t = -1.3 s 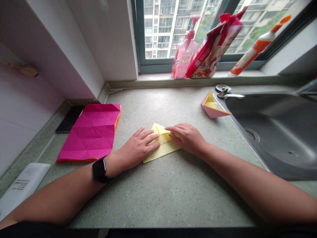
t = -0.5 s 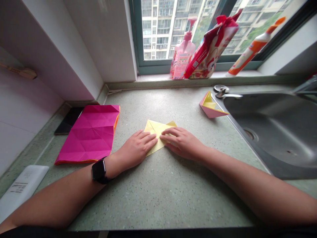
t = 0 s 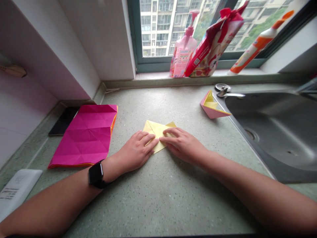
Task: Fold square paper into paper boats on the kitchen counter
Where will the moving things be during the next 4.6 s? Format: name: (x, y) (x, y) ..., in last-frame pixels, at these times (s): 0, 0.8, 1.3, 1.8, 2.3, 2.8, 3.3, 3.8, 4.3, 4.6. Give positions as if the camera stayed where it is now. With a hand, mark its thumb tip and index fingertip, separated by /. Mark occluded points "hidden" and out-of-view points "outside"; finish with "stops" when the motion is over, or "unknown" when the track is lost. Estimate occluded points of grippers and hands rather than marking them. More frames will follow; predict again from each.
yellow folded paper: (158, 136) (159, 135) (157, 136) (157, 135) (154, 138) (152, 139) (155, 134) stops
left hand: (155, 151)/(159, 142) (152, 151)/(157, 144) (153, 151)/(158, 143) (153, 150)/(155, 146) (146, 155)/(143, 154) (145, 166)/(141, 163) (157, 163)/(161, 147) (155, 159)/(161, 149) (152, 157)/(156, 151) (144, 158)/(155, 151)
right hand: (166, 143)/(159, 142) (177, 133)/(176, 137) (166, 144)/(159, 141) (164, 145)/(157, 142) (164, 146)/(157, 142) (164, 146)/(156, 142) (164, 146)/(158, 142) (175, 134)/(175, 135) (166, 144)/(160, 134) (166, 146)/(159, 138)

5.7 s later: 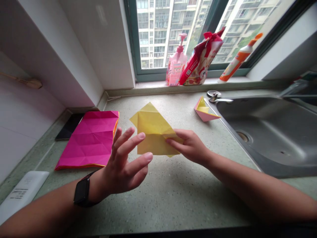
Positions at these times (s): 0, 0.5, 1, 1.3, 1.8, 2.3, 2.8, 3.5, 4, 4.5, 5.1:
yellow folded paper: (154, 131) (155, 139) (152, 133) (152, 134) (155, 135) (156, 136) (155, 138) (156, 136) (156, 135) (155, 132) (155, 132)
left hand: (142, 160)/(154, 155) (155, 166)/(159, 150) (152, 156)/(154, 148) (149, 153)/(152, 148) (144, 147)/(148, 150) (148, 151)/(149, 148) (147, 145)/(146, 147) (141, 143)/(149, 136) (149, 153)/(156, 149) (150, 152)/(155, 145) (150, 152)/(154, 144)
right hand: (166, 140)/(161, 140) (163, 143)/(158, 142) (161, 154)/(154, 135) (160, 157)/(152, 133) (169, 137)/(162, 131) (167, 141)/(161, 141) (167, 138)/(165, 139) (171, 132)/(166, 132) (172, 130)/(165, 127) (162, 145)/(156, 142) (164, 143)/(160, 142)

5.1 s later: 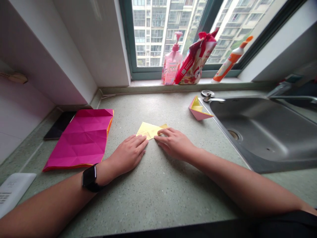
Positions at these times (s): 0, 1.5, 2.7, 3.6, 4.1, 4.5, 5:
left hand: (145, 151)/(149, 143) (150, 152)/(151, 140) (151, 151)/(152, 139) (151, 152)/(151, 141) (143, 147)/(143, 147) (137, 149)/(134, 152) (143, 149)/(147, 140)
right hand: (158, 142)/(155, 141) (155, 146)/(149, 142) (156, 146)/(148, 136) (156, 147)/(150, 140) stops

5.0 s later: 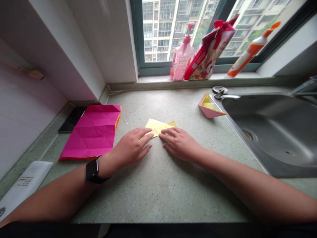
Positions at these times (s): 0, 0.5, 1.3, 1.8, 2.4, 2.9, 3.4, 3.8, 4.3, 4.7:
yellow folded paper: (156, 128) (157, 128) (157, 128) (155, 128) (153, 127) (150, 123) stops
left hand: (151, 145)/(154, 136) (151, 148)/(153, 142) (147, 143)/(149, 137) (153, 152)/(157, 144) (152, 144)/(155, 145) (154, 137)/(151, 142) (155, 139)/(156, 141) (157, 138)/(156, 140) (157, 137)/(156, 139) (156, 138)/(156, 142)
right hand: (163, 144)/(158, 137) (169, 138)/(166, 136) (166, 142)/(162, 137) (165, 139)/(162, 130) (162, 141)/(158, 130) (165, 136)/(160, 125) (165, 136)/(161, 125) (166, 134)/(160, 128) (164, 143)/(160, 143) (164, 145)/(160, 147)

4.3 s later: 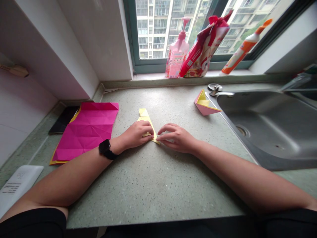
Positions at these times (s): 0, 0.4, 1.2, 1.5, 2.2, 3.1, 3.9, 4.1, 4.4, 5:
left hand: (153, 136)/(153, 138) (152, 137)/(152, 141) (149, 140)/(151, 145) (146, 141)/(152, 145) (146, 145)/(153, 145) (146, 145)/(152, 143) (123, 129)/(128, 124) (116, 126)/(122, 123) (111, 126)/(115, 125) (116, 131)/(118, 125)
right hand: (160, 141)/(156, 142) (160, 144)/(157, 146) (159, 146)/(152, 145) (160, 146)/(155, 147) (160, 148)/(157, 148) (158, 153)/(150, 143) stops

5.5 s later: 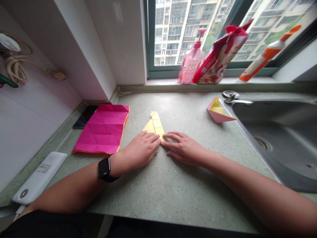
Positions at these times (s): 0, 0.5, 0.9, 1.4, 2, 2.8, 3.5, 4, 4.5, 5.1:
yellow folded paper: (155, 126) (156, 129) (166, 134) (166, 138) (163, 133) (160, 130) (160, 128) (161, 129) (160, 130) (165, 129)
left hand: (158, 151)/(161, 144) (158, 152)/(160, 146) (163, 161)/(170, 154) (167, 168)/(166, 149) (156, 148)/(159, 143) (150, 141)/(152, 137) (160, 146)/(162, 137) (162, 150)/(167, 139) (165, 156)/(171, 146) (163, 153)/(167, 141)
right hand: (167, 153)/(160, 145) (171, 148)/(170, 151) (178, 136)/(167, 133) (177, 138)/(168, 135) (176, 138)/(168, 134) (173, 144)/(166, 140) (171, 145)/(165, 142) (173, 137)/(168, 138) (174, 136)/(168, 136) (177, 140)/(172, 141)

